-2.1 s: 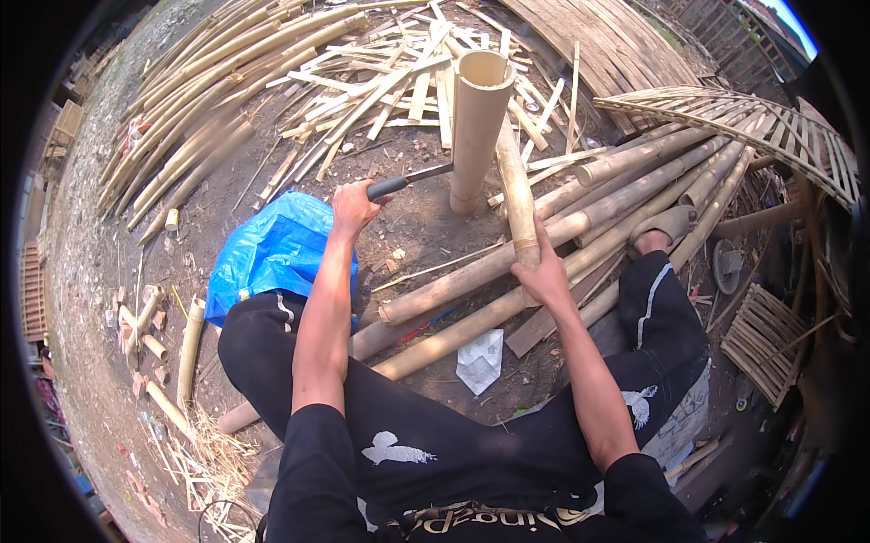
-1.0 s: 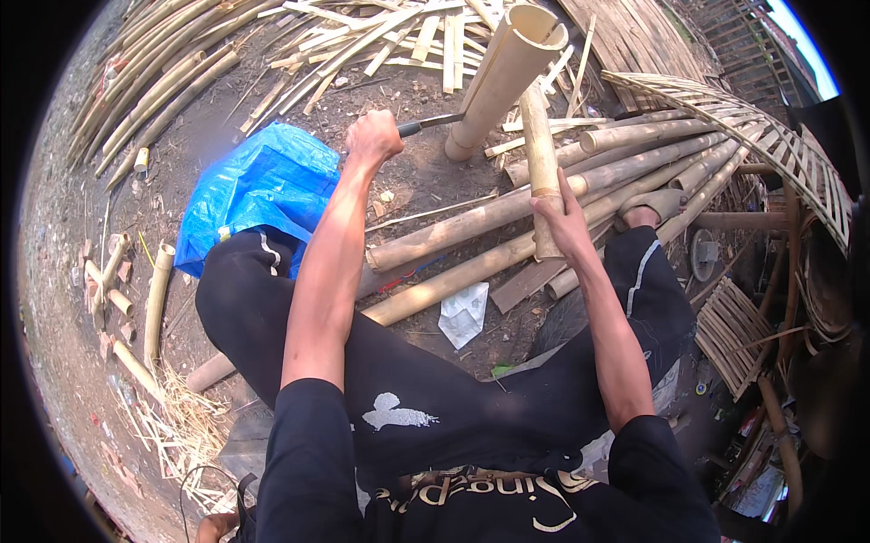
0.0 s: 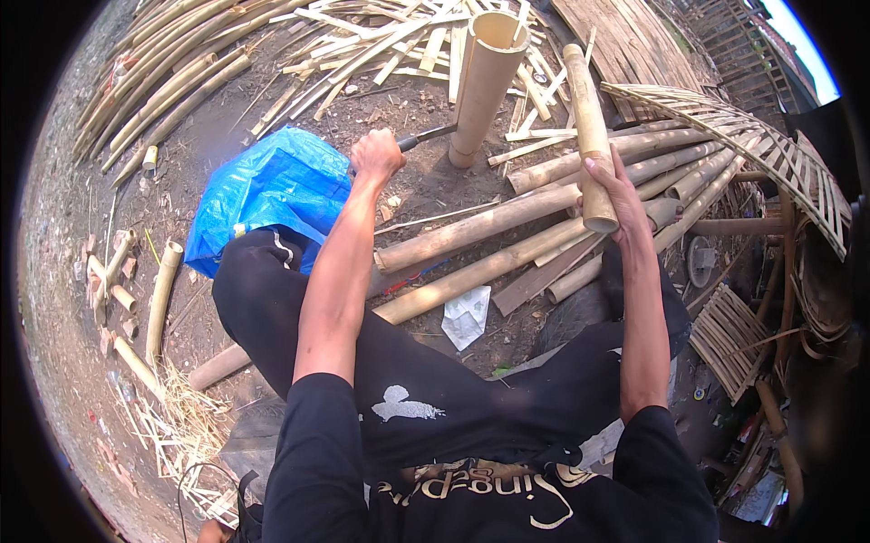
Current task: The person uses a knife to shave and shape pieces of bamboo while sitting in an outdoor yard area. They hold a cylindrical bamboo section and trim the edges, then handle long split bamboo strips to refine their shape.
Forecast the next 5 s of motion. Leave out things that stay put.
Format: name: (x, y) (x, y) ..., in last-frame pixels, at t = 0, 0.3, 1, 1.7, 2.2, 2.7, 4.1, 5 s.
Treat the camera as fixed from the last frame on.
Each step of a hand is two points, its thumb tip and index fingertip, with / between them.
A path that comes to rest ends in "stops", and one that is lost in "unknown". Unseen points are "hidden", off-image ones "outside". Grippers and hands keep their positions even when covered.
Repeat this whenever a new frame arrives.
dark-handled knife: (417, 138) (435, 132) (433, 141) (449, 144) (445, 148) (447, 155) (426, 137) (397, 144)
thick split bamboo tube: (483, 92) (498, 92) (496, 95) (517, 102) (512, 104) (522, 112) (521, 106) (472, 88)
short bamboo stick (mallet): (590, 133) (766, 101) (626, 42) (701, 71) (599, 88) (562, 109) (544, 174) (665, 142)
left hand: (393, 151)/(385, 150) (410, 142)/(404, 141) (409, 151)/(406, 150) (429, 151)/(427, 150) (426, 150)/(424, 154) (426, 160)/(422, 163) (400, 143)/(391, 141) (378, 156)/(368, 157)
right hand: (586, 161)/(602, 142) (694, 116)/(779, 104) (571, 123)/(631, 50) (591, 169)/(672, 127) (577, 170)/(624, 113) (561, 199)/(589, 141) (540, 215)/(566, 176) (630, 178)/(691, 148)

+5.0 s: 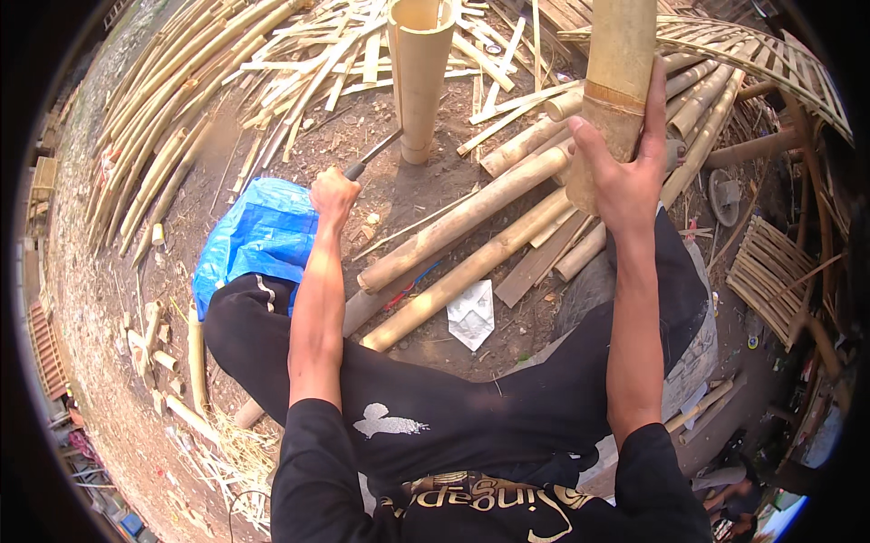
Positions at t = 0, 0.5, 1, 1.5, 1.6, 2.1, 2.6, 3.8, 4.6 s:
dark-handled knife: (364, 160) (376, 155) (385, 149) (406, 136) (407, 134) (397, 145) (396, 152) (375, 160) (374, 156)
thick split bamboo tube: (420, 81) (434, 83) (433, 74) (433, 75) (435, 77) (429, 77) (436, 79) (418, 92) (426, 101)
short bamboo stick (mallet): (618, 68) (512, 123) (550, 268) stops
left hand: (348, 178)/(341, 181) (357, 175)/(351, 175) (363, 169)/(363, 168) (389, 153)/(390, 149) (392, 151)/(393, 147) (386, 157)/(390, 156) (382, 172)/(380, 170) (356, 181)/(349, 185) (357, 174)/(348, 176)
right hand: (575, 126)/(646, 64) (519, 193)/(540, 140) (658, 387)/(693, 386) (594, 301)/(623, 269) (587, 281)/(615, 248) (547, 198)/(574, 158) (608, 379)/(626, 351) (659, 330)/(664, 317) (537, 263)/(544, 267)

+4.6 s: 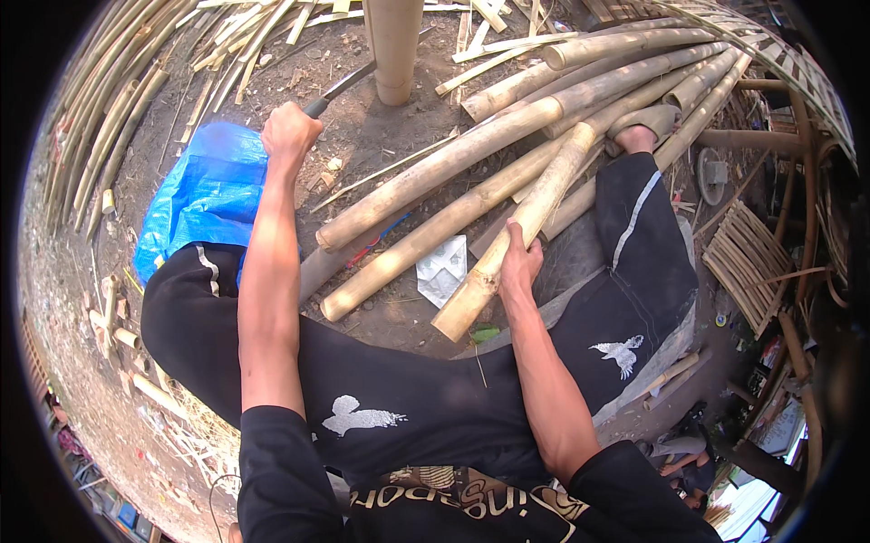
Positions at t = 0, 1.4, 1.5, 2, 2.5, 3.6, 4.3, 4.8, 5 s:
dark-handled knife: (329, 96) (329, 95) (325, 96) (338, 99) (336, 95) (765, 197) (718, 227) (714, 257) (719, 267)
thick split bamboo tube: (394, 34) (396, 5) (398, 6) (412, 13) (414, 14) (796, 265) (768, 277) (772, 298) (766, 329)
short bamboo stick (mallet): (521, 228) (616, 107) (689, 55) (447, 93) outside (767, 383) (759, 505) (730, 385) (750, 435)
left hand: (307, 117)/(297, 120) (308, 119)/(300, 120) (307, 115)/(299, 117) (317, 123)/(310, 123) (308, 115)/(303, 116) (758, 171)/(748, 140) (714, 211)/(710, 195) (699, 237)/(698, 225) (711, 246)/(711, 232)
right hand: (513, 221)/(519, 225) (570, 196)/(627, 157) (631, 170)/(698, 129) (458, 153)/(500, 95) outside (704, 414)/(740, 403) (753, 493)/(759, 514) (682, 406)/(720, 401) (705, 453)/(733, 449)

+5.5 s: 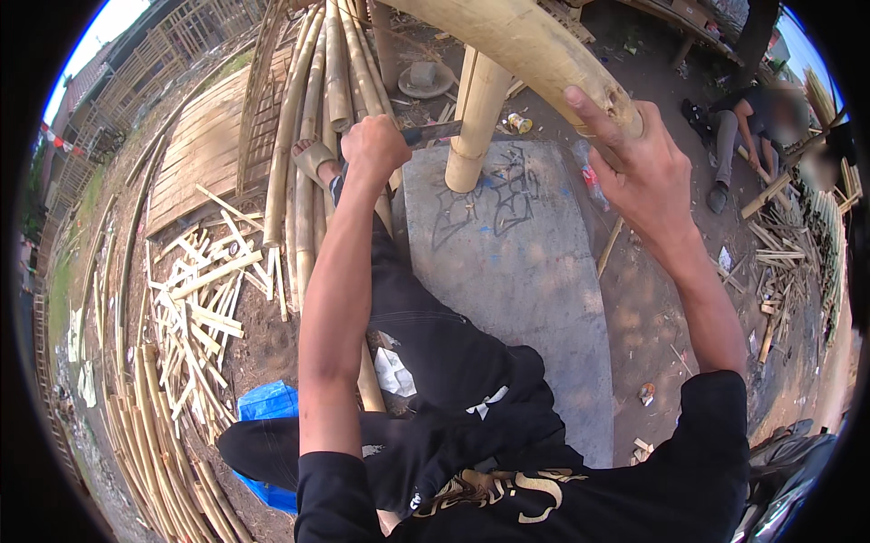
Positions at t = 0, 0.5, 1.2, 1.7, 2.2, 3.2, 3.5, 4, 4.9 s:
dark-handled knife: (421, 133) (412, 141) (440, 131) (398, 144) (423, 155) (377, 174) (374, 166) (403, 161) (428, 148)
thick split bamboo tube: (481, 98) (490, 65) (506, 83) (479, 66) (450, 69) (410, 77) (430, 65) (480, 76) (509, 92)
short bamboo stick (mallet): (503, 34) (373, 85) (510, 56) (805, 117) (602, 107) (580, 177) (534, 196) (773, 113) (723, 70)
left hand: (388, 152)/(381, 144) (394, 145)/(391, 127) (411, 146)/(403, 141) (367, 159)/(360, 153) (399, 180)/(391, 177) (355, 193)/(344, 193) (358, 190)/(345, 192) (372, 182)/(363, 176) (390, 167)/(386, 162)
right hand: (611, 149)/(582, 95) (573, 169)/(497, 154) (628, 136)/(579, 88) unknown

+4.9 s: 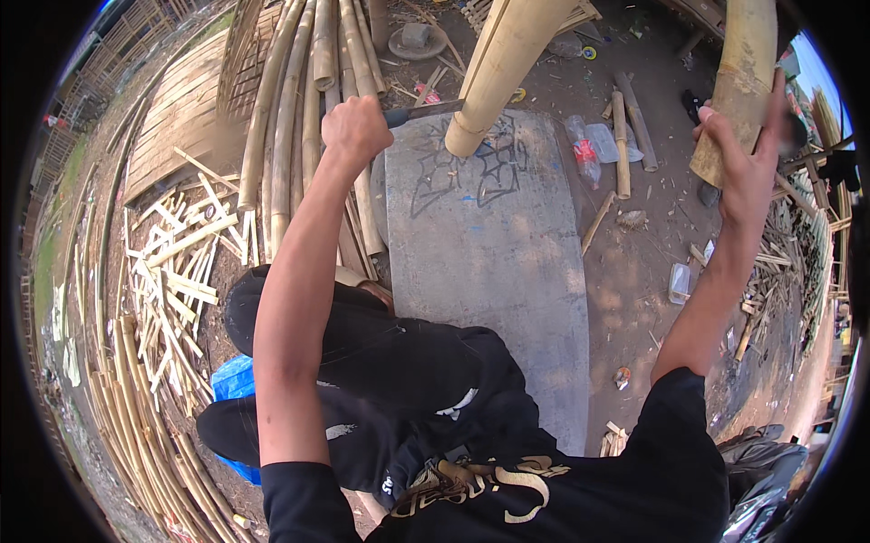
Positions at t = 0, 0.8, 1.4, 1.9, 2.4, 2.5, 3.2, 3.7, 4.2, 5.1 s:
dark-handled knife: (411, 114) (415, 105) (443, 119) (445, 118) (456, 116) (448, 119) (470, 121) (473, 128) (475, 125) (447, 132)
thick split bamboo tube: (503, 62) (485, 64) (514, 69) (520, 49) (524, 64) (508, 77) (531, 68) (542, 81) (548, 69) (535, 66)
short bamboo stick (mallet): (744, 75) (790, 99) (516, 48) (504, 117) hidden (690, 28) hidden (548, 73) outside (761, 156)
left hand: (368, 133)/(365, 127) (372, 126)/(368, 119) (414, 132)/(412, 128) (417, 130)/(419, 127) (424, 129)/(425, 124) (417, 134)/(419, 130) (439, 135)/(443, 134) (443, 136)/(447, 135) (445, 137)/(447, 136) (426, 149)/(412, 144)
right hand: (698, 109)/(748, 71) (715, 81)/(784, 52) (530, 151)/(539, 43) (552, 219)/(588, 167) unknown

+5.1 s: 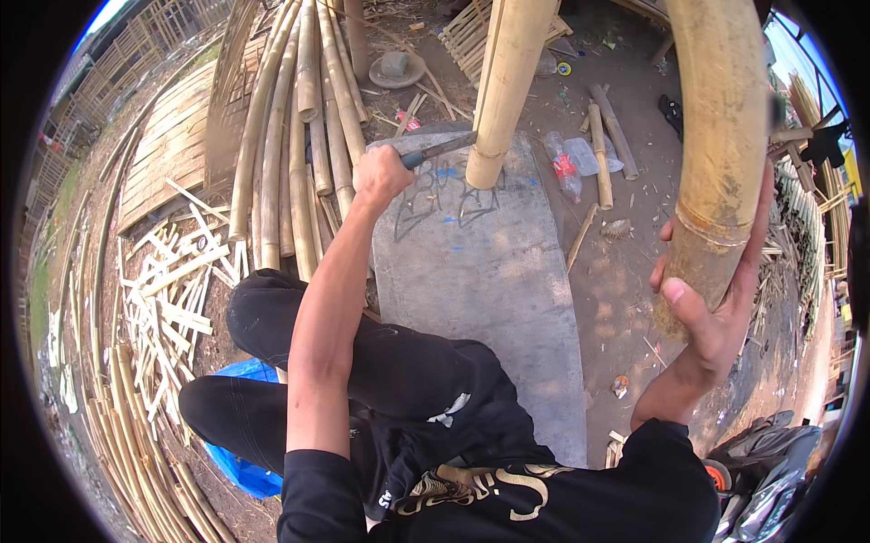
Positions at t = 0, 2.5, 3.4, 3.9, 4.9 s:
dark-handled knife: (426, 153) (333, 179) (348, 153) (288, 180) (249, 389)
thick split bamboo tube: (506, 81) (408, 134) (418, 133) (340, 58) (204, 319)
short bamboo stick (mallet): (720, 129) (643, 59) (586, 111) (787, 219) (257, 293)
left hand: (406, 171)/(393, 168) (312, 201)/(305, 198) (309, 177)/(306, 175) (272, 209)/(266, 209) (254, 403)/(253, 405)
right hand: (682, 276)/(750, 162) (612, 46)/outside (577, 160)/(598, 136) (757, 146)/(779, 90) (301, 322)/(303, 283)

